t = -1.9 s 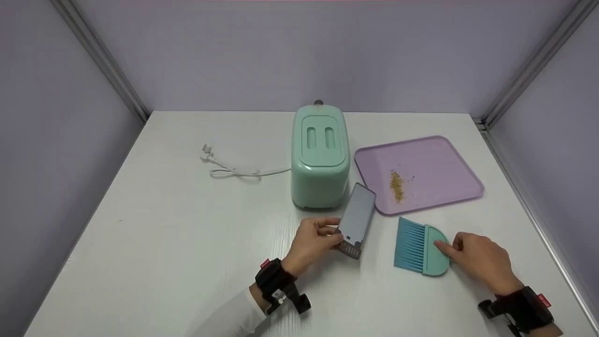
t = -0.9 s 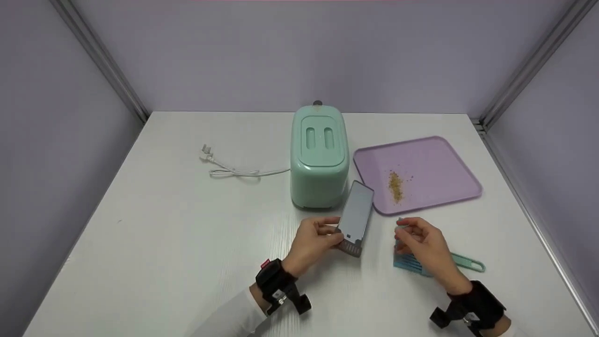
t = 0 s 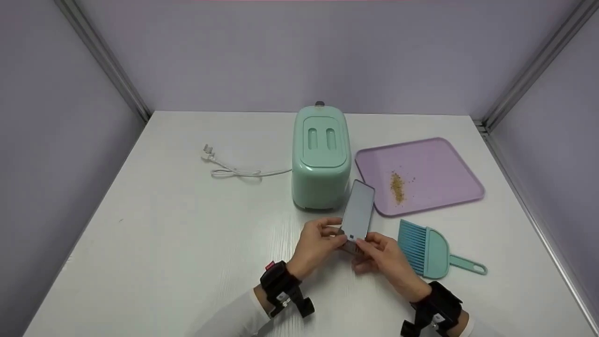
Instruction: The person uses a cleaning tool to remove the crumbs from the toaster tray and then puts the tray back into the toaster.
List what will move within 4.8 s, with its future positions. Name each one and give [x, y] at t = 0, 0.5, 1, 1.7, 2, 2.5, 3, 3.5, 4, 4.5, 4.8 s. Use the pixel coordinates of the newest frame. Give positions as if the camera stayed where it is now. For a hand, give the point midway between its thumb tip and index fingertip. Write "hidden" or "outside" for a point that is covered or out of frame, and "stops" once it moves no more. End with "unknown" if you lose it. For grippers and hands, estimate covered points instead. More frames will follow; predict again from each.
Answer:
gray metal crumb tray: [358, 215] [358, 216] [359, 230] [344, 251] [338, 253] [331, 251] [327, 246] [323, 240] [321, 235] [320, 230] [319, 227]
left hand: [343, 231] [345, 231] [331, 223] [307, 184] [319, 177] stops
right hand: [357, 241] [356, 241] [359, 252] [346, 275] [349, 279] [345, 276] [340, 272] [335, 266] [333, 259] [330, 252] [323, 247]

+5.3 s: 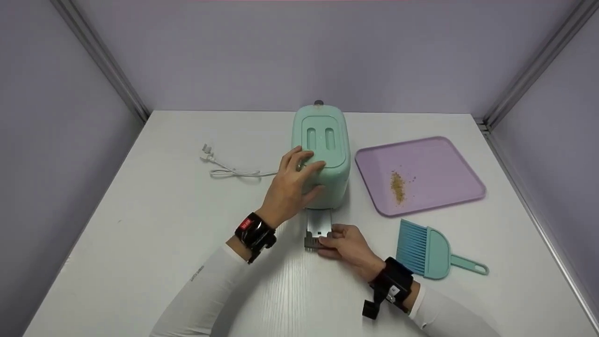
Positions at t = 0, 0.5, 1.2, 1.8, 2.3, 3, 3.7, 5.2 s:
gray metal crumb tray: [318, 225] [317, 222] [317, 217] [317, 215] [315, 215] [313, 213] [312, 212] hidden
right hand: [324, 233] [324, 227] [322, 219] [321, 217] stops

